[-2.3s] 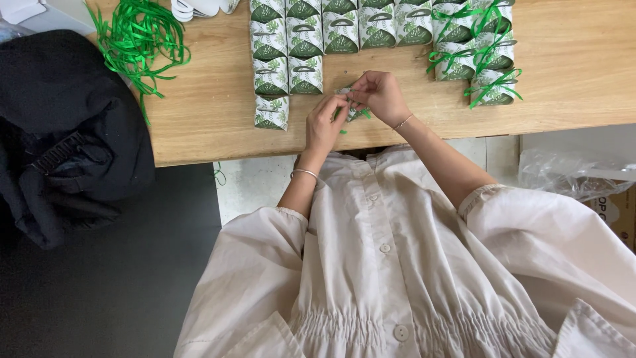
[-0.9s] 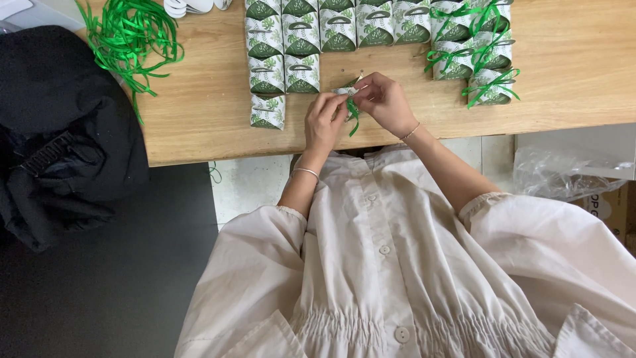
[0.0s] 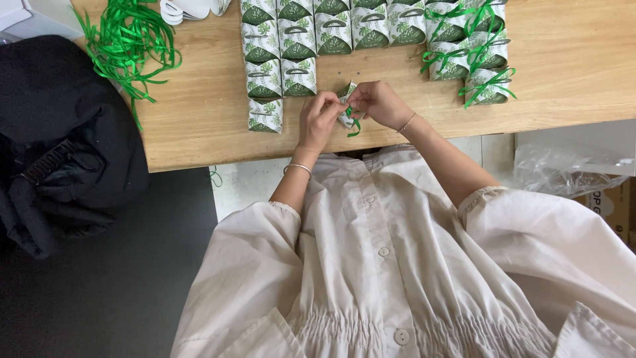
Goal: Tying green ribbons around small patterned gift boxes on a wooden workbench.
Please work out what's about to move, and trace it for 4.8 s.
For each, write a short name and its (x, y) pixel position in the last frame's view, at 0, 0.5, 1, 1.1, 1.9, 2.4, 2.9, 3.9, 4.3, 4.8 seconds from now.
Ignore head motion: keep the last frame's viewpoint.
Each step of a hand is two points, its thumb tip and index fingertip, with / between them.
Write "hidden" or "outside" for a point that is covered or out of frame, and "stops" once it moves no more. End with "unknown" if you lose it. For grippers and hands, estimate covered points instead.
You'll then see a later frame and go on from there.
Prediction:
green satin ribbon: (352, 116) (351, 110) (350, 108) (349, 109) (347, 107) (342, 103) stops
left hand: (343, 107)/(341, 107) (347, 118)/(344, 108) (349, 116)/(350, 118) (345, 118)/(347, 120) (331, 120)/(331, 121) (325, 114)/(329, 118) (341, 110)/(339, 100) (334, 102)/(339, 107) (334, 99)/(333, 99) (334, 106)/(331, 103)
right hand: (353, 104)/(351, 104) (354, 105)/(359, 97) (357, 109)/(360, 105) (359, 107)/(362, 104) (365, 97)/(368, 92) (365, 103)/(368, 90) (358, 101)/(355, 93) (357, 113)/(359, 117) (365, 107)/(372, 107) (354, 98)/(356, 94)

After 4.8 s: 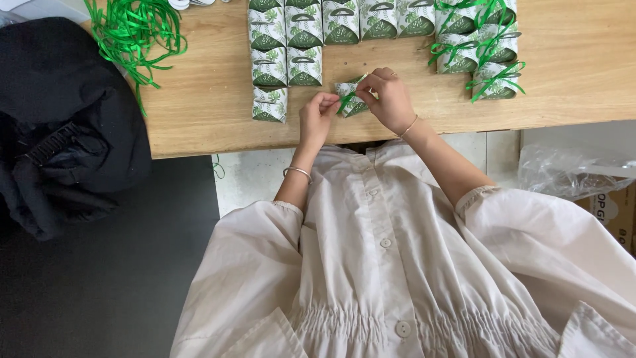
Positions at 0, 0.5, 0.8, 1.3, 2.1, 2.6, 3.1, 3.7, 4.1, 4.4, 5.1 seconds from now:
left hand: (338, 102)/(336, 98) (333, 102)/(332, 99) (332, 101)/(331, 99) (330, 108)/(323, 102) (339, 104)/(330, 92) (347, 104)/(342, 93) (341, 110)/(339, 105) (333, 89)/(338, 92) (336, 93)/(340, 91) (341, 98)/(345, 93) (344, 103)/(344, 86)
right hand: (359, 94)/(361, 90) (366, 99)/(371, 93) (369, 98)/(373, 92) (379, 99)/(383, 83) (366, 97)/(366, 88) (359, 102)/(364, 100) (361, 91)/(359, 96) (362, 93)/(360, 92) (363, 98)/(363, 94) stops

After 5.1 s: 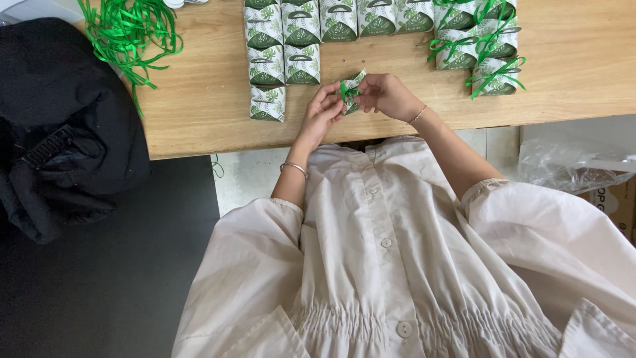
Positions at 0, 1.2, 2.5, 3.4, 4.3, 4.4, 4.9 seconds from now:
green and white patterned gift box: (351, 93) (351, 92) (352, 92) (372, 97) (363, 98) (362, 96) (362, 90)
green satin ribbon: (348, 92) (351, 90) (352, 89) (374, 80) (369, 85) (362, 86) (358, 84)
left hand: (341, 102)/(341, 85) (345, 90)/(344, 85) (335, 96)/(329, 84) (345, 100)/(343, 88) (361, 88)/(359, 81) (357, 88)/(356, 82) (355, 89)/(352, 82)
right hand: (357, 100)/(359, 96) (356, 98)/(354, 89) (374, 76)/(368, 76) (384, 77)/(389, 79) (376, 75)/(375, 73) (364, 79)/(368, 71) (364, 80)/(364, 77)

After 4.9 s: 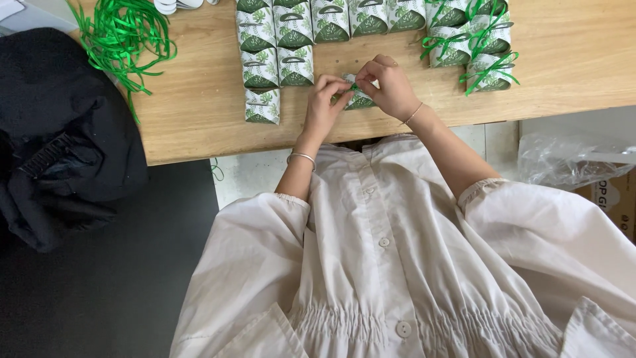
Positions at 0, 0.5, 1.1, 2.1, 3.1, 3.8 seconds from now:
green and white patterned gift box: (359, 93) (358, 93) (356, 93) (352, 95) (351, 96) (428, 108)
green satin ribbon: (355, 87) (351, 92) (351, 90) (348, 87) (346, 90) (427, 99)
left hand: (352, 93)/(349, 86) (346, 103)/(341, 97) (337, 87)/(337, 88) (328, 76)/(335, 76) (337, 102)/(329, 89) (326, 137)/(326, 134)
right hand: (361, 84)/(361, 80) (361, 83)/(359, 79) (369, 88)/(364, 87) (354, 89)/(359, 88) (357, 91)/(361, 86) (444, 95)/(449, 98)

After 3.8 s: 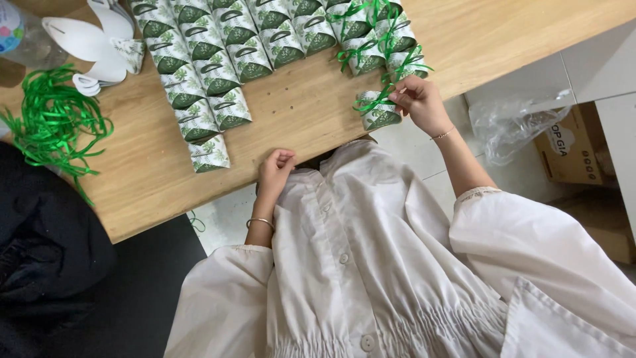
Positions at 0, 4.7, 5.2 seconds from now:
green and white patterned gift box: (379, 110) (389, 92) (389, 92)
green satin ribbon: (376, 102) (389, 86) (389, 86)
left hand: (294, 159)/(293, 156) (156, 119)/(142, 108) (158, 118)/(155, 119)
right hand: (390, 95)/(395, 97) (500, 69)/(496, 72) (315, 142)/(302, 133)

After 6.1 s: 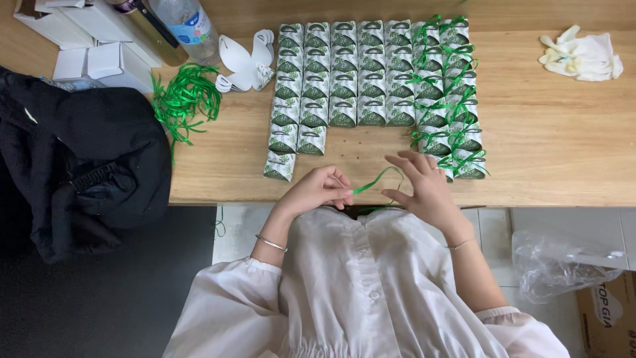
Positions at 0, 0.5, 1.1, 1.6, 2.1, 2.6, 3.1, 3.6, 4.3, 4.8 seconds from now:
green and white patterned gift box: (311, 140) (311, 140) (347, 173) (366, 189) (364, 192) (365, 186) (365, 186) (365, 186) (365, 186) (362, 180)
green satin ribbon: (376, 180) (356, 208) (388, 185) (370, 188) (365, 189) (362, 182) (357, 171) (364, 168) (370, 166) (370, 155)
left hand: (348, 190)/(347, 186) (352, 189)/(353, 182) (346, 171)/(342, 168) (357, 190)/(359, 181) (362, 187)/(364, 180) (342, 159)/(341, 158) (332, 139)/(332, 132) (342, 134)/(338, 127) (358, 137)/(351, 124) (362, 136)/(356, 127)
right hand: (384, 181)/(386, 156) (363, 203)/(362, 200) (392, 190)/(388, 193) (374, 191)/(375, 195) (367, 190)/(369, 194) (379, 202)/(372, 203) (382, 203)/(383, 198) (383, 185)/(384, 195) (382, 158)/(372, 151) (362, 163)/(362, 150)

